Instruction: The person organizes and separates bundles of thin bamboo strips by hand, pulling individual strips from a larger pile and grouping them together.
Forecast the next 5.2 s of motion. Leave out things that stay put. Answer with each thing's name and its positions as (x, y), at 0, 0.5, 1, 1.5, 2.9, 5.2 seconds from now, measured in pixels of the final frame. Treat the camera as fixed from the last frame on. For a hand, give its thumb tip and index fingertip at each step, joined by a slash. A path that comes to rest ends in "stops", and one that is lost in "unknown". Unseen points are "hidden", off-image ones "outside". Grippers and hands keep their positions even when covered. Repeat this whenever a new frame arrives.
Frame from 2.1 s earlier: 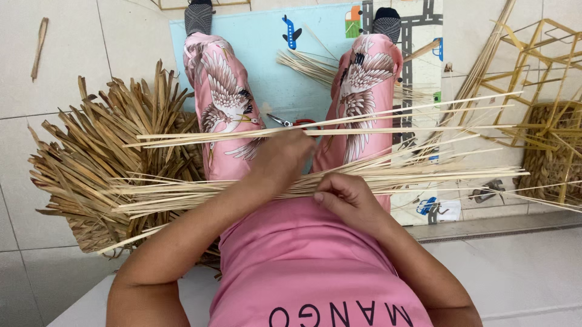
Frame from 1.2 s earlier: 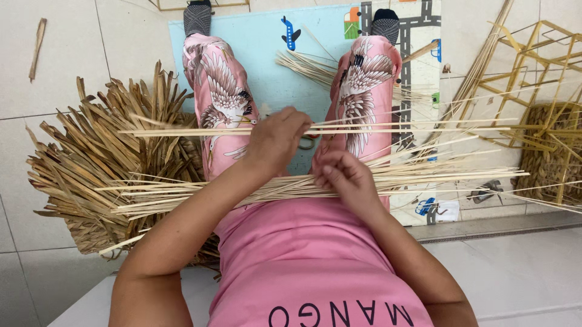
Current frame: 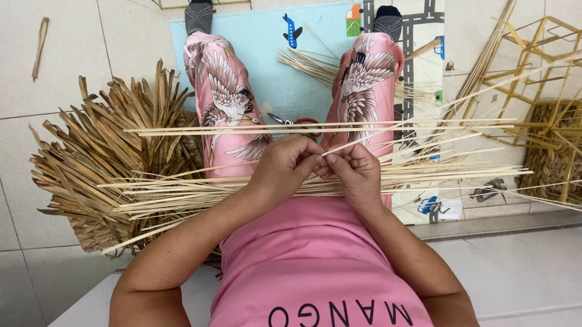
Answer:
single thin bamboo strip: (332, 151) (334, 151) (335, 148) (335, 149) (330, 121) hidden
left hand: (321, 158)/(320, 156) (319, 161)/(318, 159) (316, 162)/(319, 158) (315, 155)/(319, 156) (224, 148)/(230, 147) (386, 39)/(370, 40)
right hand: (332, 156)/(329, 153) (330, 158)/(330, 154) (330, 156)/(329, 152) (329, 156)/(332, 144) (538, 114)/(552, 117) (246, 242)/(241, 242)

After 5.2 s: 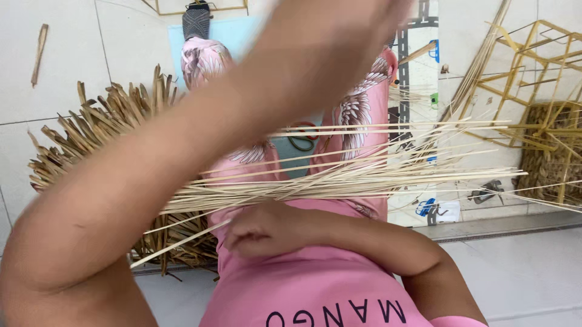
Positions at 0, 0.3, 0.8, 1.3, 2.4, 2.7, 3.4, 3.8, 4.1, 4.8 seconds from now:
large bundle of thin bamboo strips: (309, 186) (310, 180) (295, 186) (297, 186) (305, 186) stops
small bunch of bamboo strips: (318, 131) (318, 131) (297, 127) (291, 128) (293, 141) (298, 140) hidden hidden hidden hidden
single thin bamboo strip: hidden hidden hidden hidden (317, 125) (318, 124) (292, 154) (313, 150) (322, 143) (322, 144)
left hand: (369, 44)/(353, 46) (281, 184)/(281, 180) (269, 138)/(275, 123) (269, 130)/(269, 131) (292, 151)/(286, 148) (293, 149)/(293, 146) (278, 153)/(281, 145) (292, 166)/(298, 157) (285, 162)/(290, 148) (296, 163)/(302, 152)
right hand: (239, 249)/(234, 249) (284, 234)/(279, 227) (293, 193)/(294, 167) (297, 190)/(298, 169) (335, 137)/(331, 138) (322, 145)/(318, 142) (310, 161)/(305, 163) (324, 146)/(319, 144) (361, 128)/(361, 126) (325, 148)/(322, 145)

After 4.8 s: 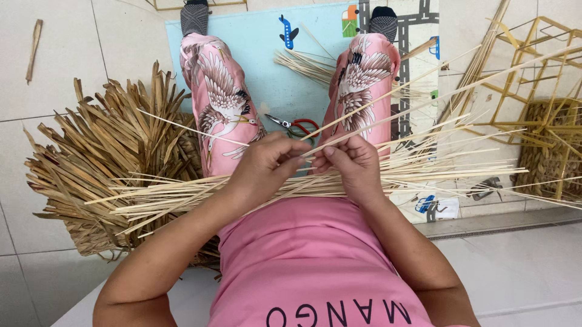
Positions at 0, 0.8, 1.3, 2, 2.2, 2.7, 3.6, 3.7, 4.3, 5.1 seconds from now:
single thin bamboo strip: (327, 144) (323, 143) (323, 145) (264, 152) (226, 117) (319, 121) (262, 108) (247, 100) (333, 119) (230, 81)
left hand: (301, 162)/(307, 151) (302, 154)/(302, 150) (298, 161)/(299, 161) (190, 183)/(195, 183) (187, 160)/(194, 157) (296, 141)/(299, 137) unknown
right hand: (330, 148)/(327, 144) (316, 151)/(315, 149) (319, 150)/(322, 140) (476, 100)/(485, 98) (478, 96)/(490, 93) (314, 136)/(307, 129) (262, 187)/(253, 185) (261, 197)/(258, 197) (326, 125)/(321, 128) (539, 79)/(540, 79)

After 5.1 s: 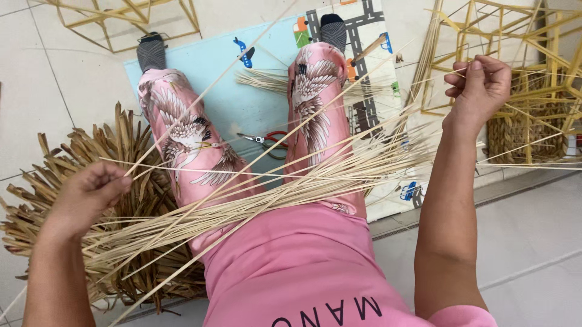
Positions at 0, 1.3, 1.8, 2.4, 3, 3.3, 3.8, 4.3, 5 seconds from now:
single thin bamboo strip: (186, 111) (282, 156) (277, 145) (284, 151) (286, 152) (286, 153) (285, 149) (290, 143) (264, 160)
left hand: (126, 183)/(127, 186) (247, 183)/(250, 176) (216, 184)/(220, 180) (264, 169)/(263, 166) (268, 169)/(263, 168) (265, 172)/(263, 174) (267, 171)/(267, 167) (247, 199)/(247, 194) (207, 214)/(208, 211)
right hand: (478, 61)/(479, 60) (303, 132)/(304, 131) (339, 109)/(338, 108) (283, 163)/(278, 160) (282, 163)/(279, 161) (282, 166)/(278, 162) (281, 159)/(278, 154) (337, 93)/(338, 85) (437, 57)/(440, 53)

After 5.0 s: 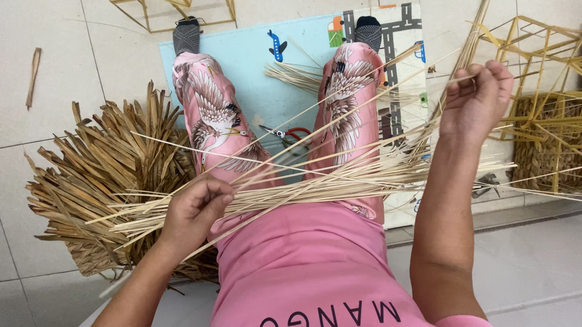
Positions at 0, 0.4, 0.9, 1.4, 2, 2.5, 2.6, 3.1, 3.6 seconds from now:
single thin bamboo strip: (291, 153) (309, 124) (310, 147) (312, 137) (288, 156) (289, 134) (289, 129) (154, 129) hidden
left hand: (230, 198)/(231, 195) (276, 157)/(277, 150) (299, 175)/(299, 168) (302, 151)/(299, 144) (331, 111)/(328, 105) unknown
right hand: (481, 69)/(486, 66) (419, 94)/(423, 77) (313, 147)/(308, 151) (309, 148)/(304, 147) (300, 148)/(293, 148) (259, 188)/(255, 191) (256, 193)/(253, 195) (249, 249)/(247, 245) (258, 266)/(251, 255)

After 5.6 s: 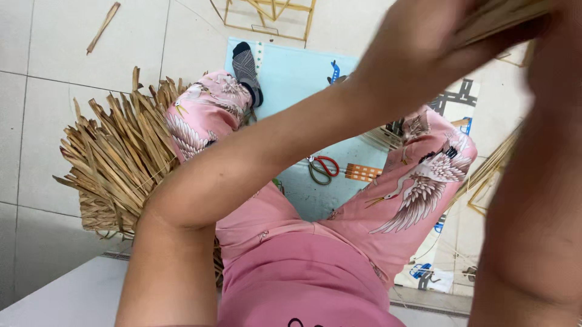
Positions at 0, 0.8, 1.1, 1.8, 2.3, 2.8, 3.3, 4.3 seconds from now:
large bundle of thin bamboo strips: (500, 18) (378, 64) (409, 51) (407, 57) (406, 75) (402, 89) (394, 55) (234, 107)
left hand: (502, 54)/(506, 16) (341, 101)/(337, 85) (359, 94)/(351, 70) (360, 110)/(357, 90) (358, 122)/(356, 96) (350, 121)/(347, 111) (402, 89)/(398, 76) (138, 167)/(141, 169)

